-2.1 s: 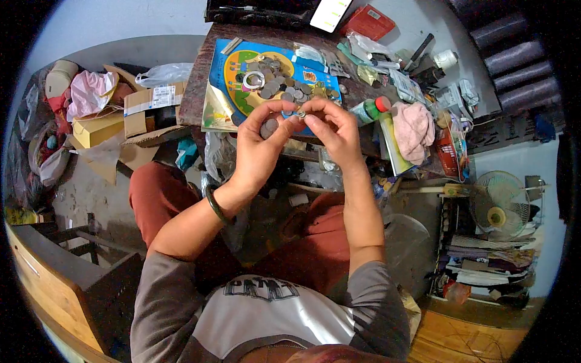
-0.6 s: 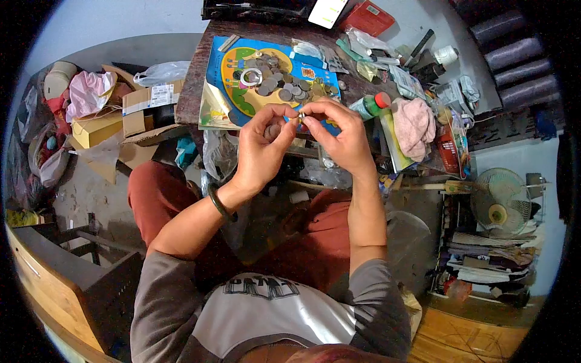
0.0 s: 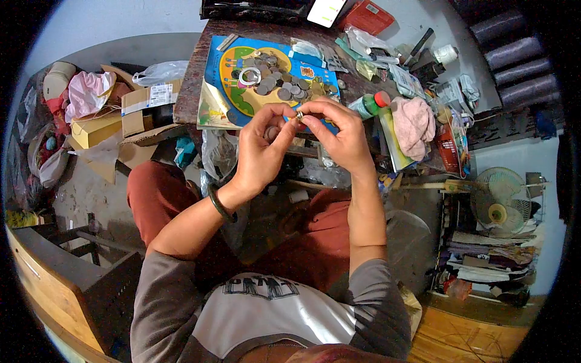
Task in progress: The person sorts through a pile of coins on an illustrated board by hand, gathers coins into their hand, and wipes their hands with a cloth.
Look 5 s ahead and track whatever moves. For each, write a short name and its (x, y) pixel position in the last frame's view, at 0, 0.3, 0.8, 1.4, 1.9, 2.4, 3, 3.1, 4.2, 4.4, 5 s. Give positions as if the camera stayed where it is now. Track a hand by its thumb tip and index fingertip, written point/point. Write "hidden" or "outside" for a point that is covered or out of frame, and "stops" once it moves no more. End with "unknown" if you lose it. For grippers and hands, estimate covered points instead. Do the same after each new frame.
handful of coins: (271, 132) (272, 132) (272, 131) (272, 131) (270, 132) (268, 134) (267, 135) (267, 134) (264, 133) (262, 133) (236, 117)
left hand: (295, 121)/(292, 115) (292, 121)/(291, 114) (293, 119)/(292, 115) (296, 117)/(293, 113) (297, 118)/(294, 107) (293, 119)/(293, 108) (294, 121)/(294, 110) (294, 119)/(294, 109) (289, 117)/(289, 106) (288, 115)/(291, 102) (233, 86)/(247, 100)

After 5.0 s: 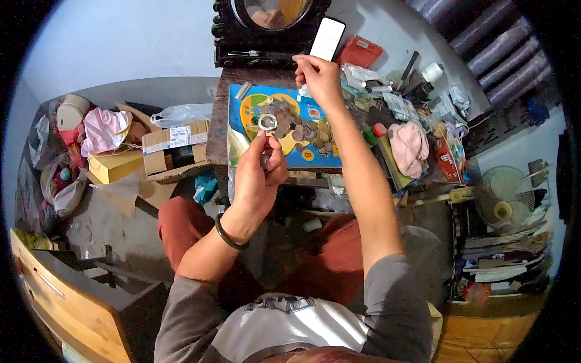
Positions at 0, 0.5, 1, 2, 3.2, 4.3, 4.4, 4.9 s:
handful of coins: (265, 160) (256, 149) (270, 157) hidden (260, 87) hidden hidden hidden
left hand: (260, 134)/(273, 146) (252, 130)/(262, 130) (259, 133)/(277, 120) (270, 62)/(291, 63) (245, 64)/(262, 69) (247, 63)/(258, 66) (250, 62)/(261, 66) (234, 62)/(253, 61)
right hand: (298, 61)/(295, 61) (301, 41)/(300, 48) (281, 161)/(266, 138) (318, 88)/(322, 66) (284, 51)/(285, 46) (292, 51)/(295, 51) (291, 45)/(294, 45) (311, 115)/(313, 108)

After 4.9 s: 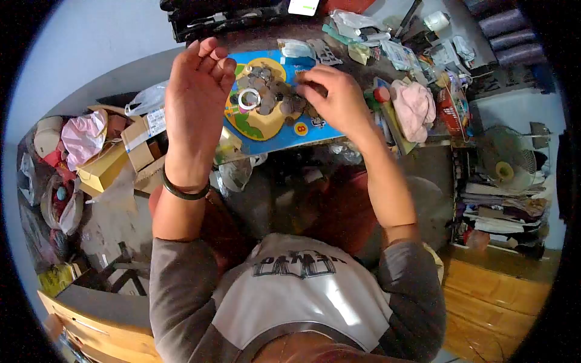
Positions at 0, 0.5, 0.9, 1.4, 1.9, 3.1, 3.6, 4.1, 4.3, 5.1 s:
small shiny trinket: hidden hidden hidden hidden hidden hidden hidden (346, 112) (337, 105) (312, 102)
left hand: (187, 51)/(213, 42) (288, 107)/(301, 120) (262, 79)/(262, 81) (288, 98)/(280, 96) (293, 98)/(283, 97) (292, 94)/(294, 81) (272, 92)/(288, 88) (221, 165)/(251, 178) (208, 224)/(243, 258) (197, 280)/(219, 306)
right hand: (300, 87)/(301, 77) (293, 112)/(288, 96) (294, 113)/(298, 103) (300, 124)/(297, 113) (308, 125)/(307, 111) (336, 109)/(334, 99) (327, 123)/(326, 117) (355, 120)/(351, 105) (345, 112)/(339, 97) (321, 98)/(300, 89)

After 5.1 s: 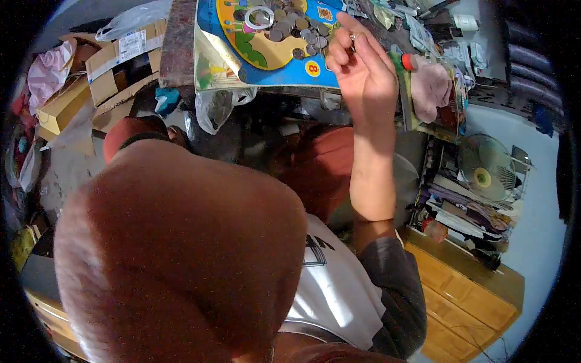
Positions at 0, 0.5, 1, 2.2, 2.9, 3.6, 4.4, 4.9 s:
small shiny trinket: (352, 37) (342, 7) hidden hidden hidden hidden hidden hidden
left hand: (193, 349)/outside (170, 350)/outside (151, 337)/outside (334, 68)/(345, 78) (320, 57)/(342, 69) (338, 74)/(351, 85) (330, 64)/(343, 76) (325, 61)/(342, 75)
right hand: (367, 36)/(340, 18) (343, 9)/outside outside (327, 29)/(330, 20) (356, 21)/(351, 18) (338, 24)/(333, 11) (338, 29)/(333, 26) (350, 45)/(339, 43)

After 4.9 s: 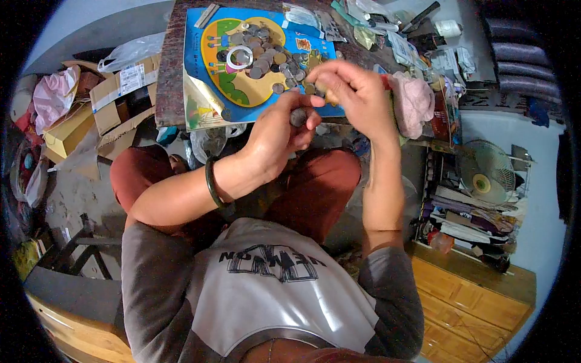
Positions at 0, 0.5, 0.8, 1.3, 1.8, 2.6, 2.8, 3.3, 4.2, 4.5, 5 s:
handful of coins: (299, 117) (301, 127) (305, 136) (305, 137) (301, 123) (300, 120) (299, 125) (301, 130) (302, 139) hidden hidden
brass coin: hidden hidden hidden hidden (324, 49) (325, 74) (317, 95) hidden hidden hidden hidden
left hand: (300, 95)/(317, 106) (306, 107)/(317, 117) (310, 120)/(317, 134) (311, 119)/(318, 134) (306, 102)/(315, 117) (300, 93)/(319, 109) (292, 89)/(316, 105) (306, 107)/(303, 136) (305, 114)/(314, 132) (307, 114)/(307, 137) (304, 113)/(308, 134)
right hand: (319, 77)/(310, 77) (323, 76)/(324, 70) (314, 97)/(317, 81) (318, 83)/(322, 80) (336, 52)/(323, 49) (333, 66)/(316, 51) (319, 82)/(300, 73) (318, 98)/(317, 85) (319, 116)/(318, 112) (316, 76)/(323, 60) (320, 68)/(316, 66)

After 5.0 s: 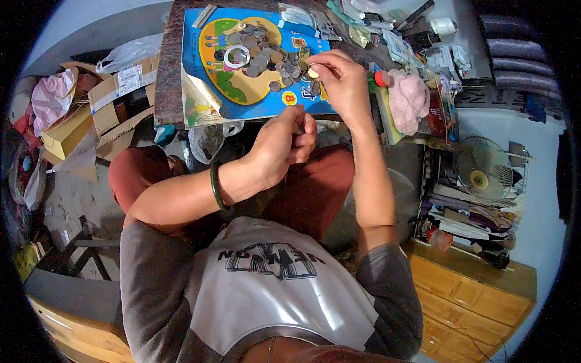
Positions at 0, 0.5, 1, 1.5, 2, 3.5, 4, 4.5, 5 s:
handful of coins: hidden hidden (299, 132) (298, 133) (296, 133) hidden hidden hidden (272, 172)
brass coin: (313, 72) (322, 57) hidden hidden hidden hidden hidden hidden hidden
left hand: (301, 110)/(305, 130) (299, 106)/(304, 127) (300, 106)/(314, 122) (301, 107)/(307, 131) (298, 107)/(309, 127) (259, 155)/(263, 168) (261, 154)/(268, 164) (276, 162)/(281, 177) (292, 174)/(292, 173)
right hand: (316, 66)/(312, 64) (334, 55)/(322, 44) (319, 101)/(305, 94) (347, 92)/(340, 80) (337, 81)/(333, 75) (260, 175)/(263, 173) (251, 165)/(252, 163) (298, 167)/(297, 161) (306, 173)/(306, 166)

